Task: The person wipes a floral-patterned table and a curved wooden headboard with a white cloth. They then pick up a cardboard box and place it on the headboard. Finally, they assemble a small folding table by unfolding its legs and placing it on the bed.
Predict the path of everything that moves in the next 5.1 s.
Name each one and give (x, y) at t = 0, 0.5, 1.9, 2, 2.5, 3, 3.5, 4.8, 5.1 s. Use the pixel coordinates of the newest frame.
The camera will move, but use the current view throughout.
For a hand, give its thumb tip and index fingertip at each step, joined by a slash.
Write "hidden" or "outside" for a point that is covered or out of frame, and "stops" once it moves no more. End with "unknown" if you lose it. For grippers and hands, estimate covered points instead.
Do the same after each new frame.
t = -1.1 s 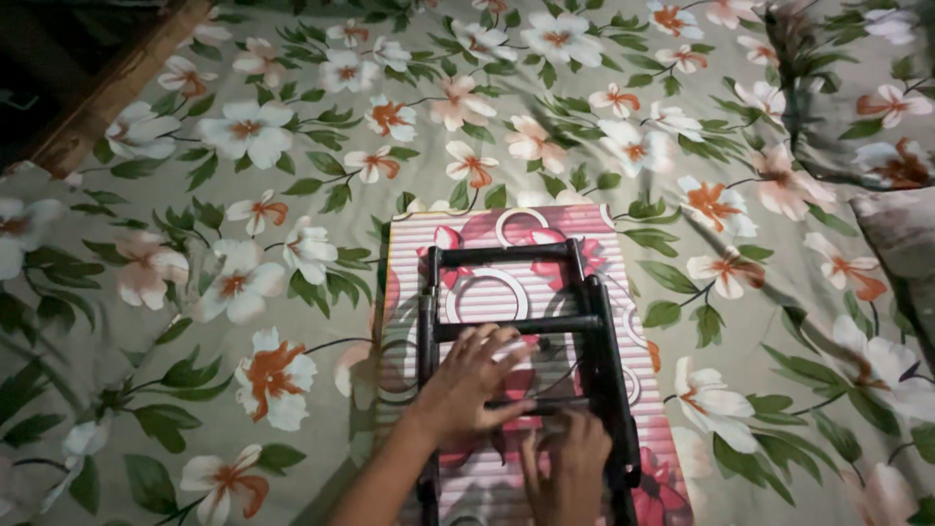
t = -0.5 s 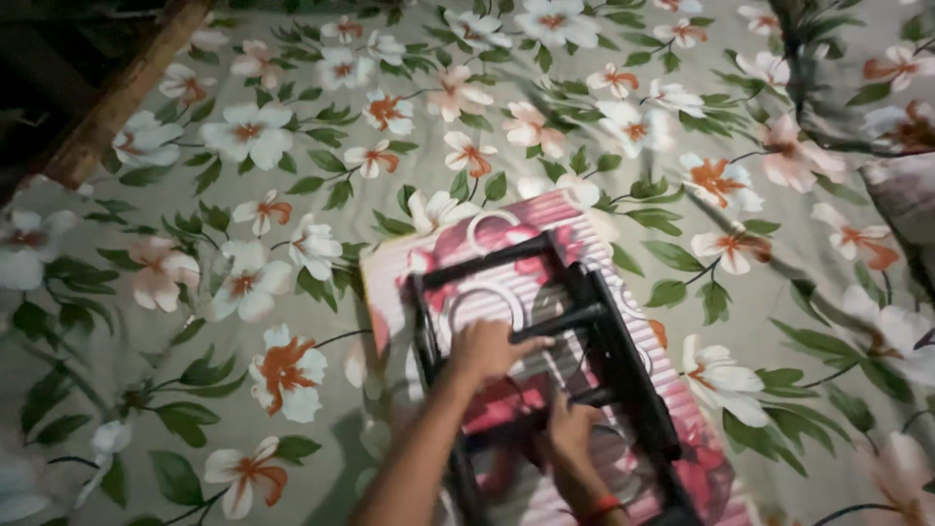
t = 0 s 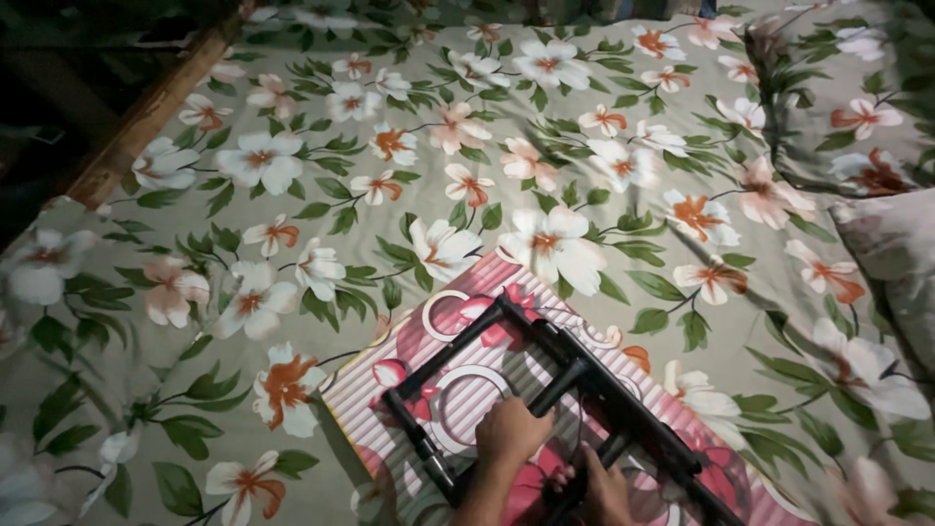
pink patterned folding table with black legs: (562, 446) (541, 441) (608, 455) (628, 471) outside outside (627, 363) (653, 441) (647, 463)
left hand: (553, 413)/(525, 421) (456, 347)/(437, 338) (513, 285)/(515, 251) (534, 301)/(536, 255) (590, 220)/(483, 197) outside (492, 10)/(474, 25) (514, 32)/outside (507, 47)/outside
right hand: (587, 444)/(582, 461) (581, 420)/(616, 413) (668, 190)/(681, 116) (619, 130)/(630, 16) (589, 151)/(584, 129) outside (640, 99)/(617, 24) (722, 12)/outside (745, 17)/outside

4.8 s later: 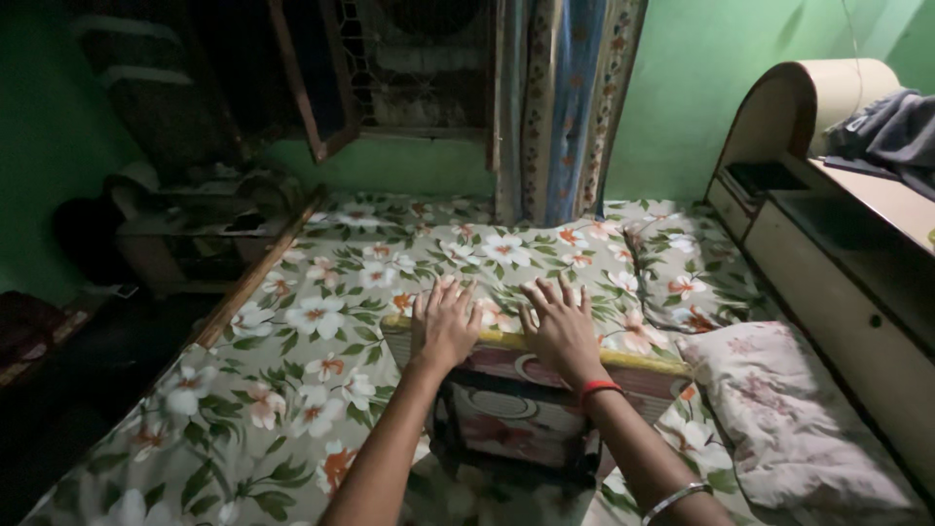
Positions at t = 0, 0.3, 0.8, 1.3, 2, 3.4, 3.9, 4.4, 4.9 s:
pink patterned folding table with black legs: (523, 421) (521, 427) (519, 424) (517, 420) (509, 414) (536, 413) (529, 404) (532, 411) (529, 445)
left hand: (478, 305)/(470, 281) (476, 309)/(470, 288) (473, 307)/(469, 292) (475, 303)/(471, 292) (501, 297)/(492, 300) (473, 332)/(448, 293) (465, 324)/(442, 280) (435, 331)/(433, 295) (413, 373)/(411, 328)
right hand: (522, 308)/(526, 283) (523, 313)/(525, 303) (522, 312)/(531, 321) (519, 307)/(526, 308) (607, 339)/(610, 312) (631, 354)/(664, 322) (621, 346)/(632, 313) (622, 356)/(647, 317) (633, 380)/(645, 363)

